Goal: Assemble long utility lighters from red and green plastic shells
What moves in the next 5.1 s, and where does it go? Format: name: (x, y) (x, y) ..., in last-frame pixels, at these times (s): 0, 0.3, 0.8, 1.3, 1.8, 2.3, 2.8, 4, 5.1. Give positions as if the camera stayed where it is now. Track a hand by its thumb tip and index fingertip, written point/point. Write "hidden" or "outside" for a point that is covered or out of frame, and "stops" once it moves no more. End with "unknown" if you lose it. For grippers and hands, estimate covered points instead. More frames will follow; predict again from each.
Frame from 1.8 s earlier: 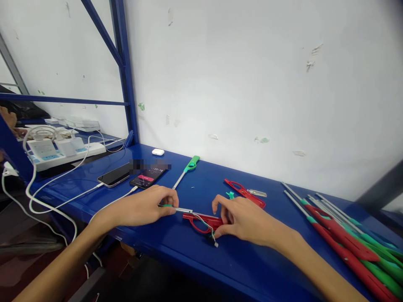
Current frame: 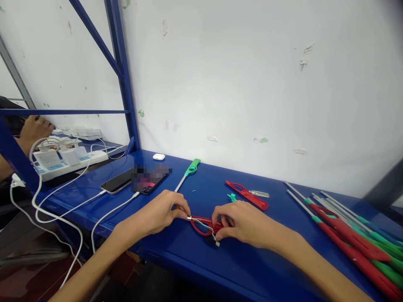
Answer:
metal lighter tube with green collar and wires: (188, 218) (188, 218) (189, 218) (188, 218) (188, 218) (152, 211) stops
green plastic trigger: (232, 197) (232, 197) (232, 197) (234, 202) (222, 202) (215, 216) (210, 202) (198, 204) (202, 211)
left hand: (187, 214)/(192, 220) (187, 212)/(193, 214) (186, 213)/(195, 218) (186, 213)/(194, 219) (191, 212)/(199, 210) (207, 213)/(210, 215) (206, 210)/(206, 204) (208, 209)/(204, 205) (201, 204)/(202, 209)
right hand: (214, 240)/(218, 231) (214, 236)/(218, 231) (215, 230)/(224, 233) (231, 193)/(235, 193) (218, 195)/(220, 200) (211, 203)/(215, 201) (215, 198)/(216, 197) (212, 234)/(227, 231) (215, 213)/(215, 215)

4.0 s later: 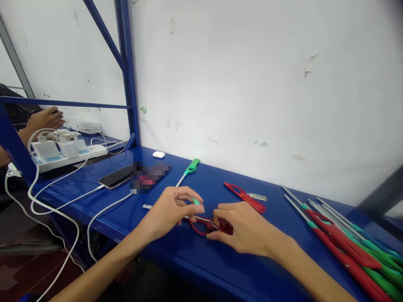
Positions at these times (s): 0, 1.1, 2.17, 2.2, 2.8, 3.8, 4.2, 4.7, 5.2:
red lighter shell half: (213, 226) (212, 220) (212, 221) (212, 221) (212, 222) (212, 223) (211, 224) (209, 220) (211, 217)
green plastic trigger: (197, 203) (200, 210) (200, 213) (200, 213) (200, 214) (201, 212) (201, 215) stops
left hand: (207, 209)/(203, 205) (200, 203)/(200, 208) (192, 209)/(194, 214) (191, 209)/(194, 214) (191, 210)/(193, 215) (192, 208)/(197, 212) (192, 208)/(198, 213) (190, 206)/(197, 214) (187, 208)/(197, 216)
right hand: (209, 234)/(224, 232) (213, 214)/(213, 215) (212, 213)/(210, 217) (212, 213)/(210, 217) (212, 216)/(209, 218) (211, 214)/(211, 218) (212, 216)/(211, 220) (209, 222)/(211, 221) (209, 220)/(210, 218)

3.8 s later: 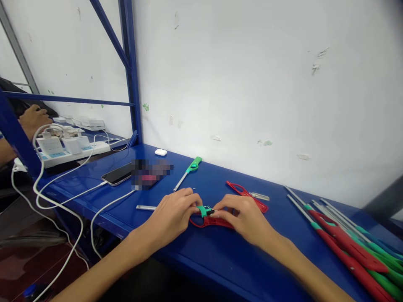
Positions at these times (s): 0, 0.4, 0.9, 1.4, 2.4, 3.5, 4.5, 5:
metal lighter tube with green collar and wires: (153, 208) (153, 209) (153, 207) (154, 206) (154, 207) (155, 206) (181, 212) (181, 212)
left hand: (194, 206)/(199, 210) (194, 206)/(200, 212) (192, 204)/(199, 212) (189, 206)/(199, 214) (200, 212)/(202, 214) (198, 215)/(200, 216) (187, 194)/(192, 196) (192, 189)/(196, 182)
right hand: (214, 212)/(213, 216) (214, 215)/(213, 219) (211, 220)/(213, 220) (211, 218)/(212, 217) (213, 213)/(210, 217) (215, 222)/(213, 228) (215, 208)/(211, 210) (223, 197)/(218, 199)

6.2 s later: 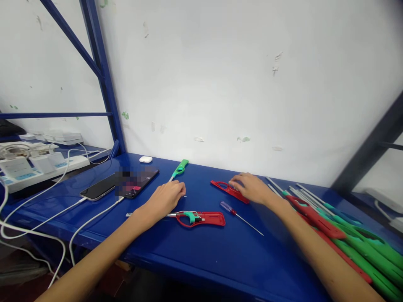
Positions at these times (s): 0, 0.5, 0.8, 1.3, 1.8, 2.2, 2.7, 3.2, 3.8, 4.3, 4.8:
metal lighter tube with green collar and wires: (169, 216) (169, 216) (169, 216) (144, 213) (144, 211) (143, 211) (143, 213) (140, 216) (152, 216) (155, 216) (159, 218)
small clear fuel tank: hidden (242, 187) (225, 192) (225, 214) (225, 215) (225, 216) (224, 216) (224, 216) (223, 216) (223, 216) (212, 210)
left hand: (181, 191)/(183, 197) (185, 202)/(188, 205) (197, 207)/(200, 212) (200, 211)/(205, 220) (194, 208)/(202, 218) (193, 209)/(205, 219) (196, 209)/(201, 218) (197, 206)/(198, 213) (197, 199)/(196, 205) (199, 208)/(199, 216) (196, 209)/(199, 214)
right hand: (231, 183)/(231, 184) (240, 184)/(242, 187) (223, 189)/(222, 192) (221, 212)/(222, 219) (221, 214)/(221, 220) (221, 215)/(221, 220) (220, 216)/(220, 219) (219, 216)/(220, 220) (217, 216)/(219, 219) (216, 217)/(218, 219) (208, 214)/(209, 211)

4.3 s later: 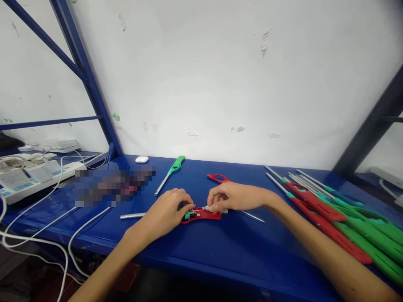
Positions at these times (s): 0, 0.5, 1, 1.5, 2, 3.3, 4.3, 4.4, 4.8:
metal lighter tube with green collar and wires: (143, 215) (147, 217) (146, 217) (145, 218) (145, 218) (142, 222) (141, 221) (141, 222) (140, 224)
small clear fuel tank: (216, 209) (205, 203) (204, 204) (203, 199) (201, 204) stops
right hand: (209, 211)/(212, 212) (202, 208)/(203, 205) (201, 208)/(201, 206) (201, 199)/(200, 204) (199, 195)/(212, 207) (200, 195)/(212, 207) (199, 197)/(208, 210) (199, 198)/(206, 210) (198, 198)/(204, 210)

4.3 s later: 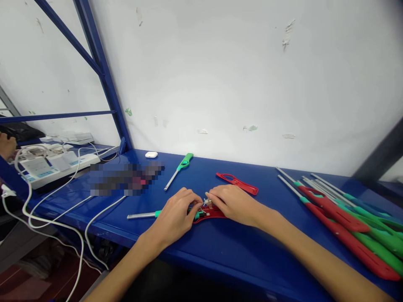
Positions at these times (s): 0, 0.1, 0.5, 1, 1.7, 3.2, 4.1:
left hand: (201, 202)/(203, 208) (200, 202)/(203, 208) (200, 203)/(202, 208) (200, 203)/(202, 208) (199, 202)/(202, 204) (196, 212)/(199, 211) (196, 213)/(203, 212)
right hand: (209, 195)/(217, 209) (209, 195)/(216, 209) (207, 195)/(213, 208) (209, 197)/(213, 209) (209, 203)/(210, 203) (226, 206)/(209, 212) (220, 205)/(210, 214)

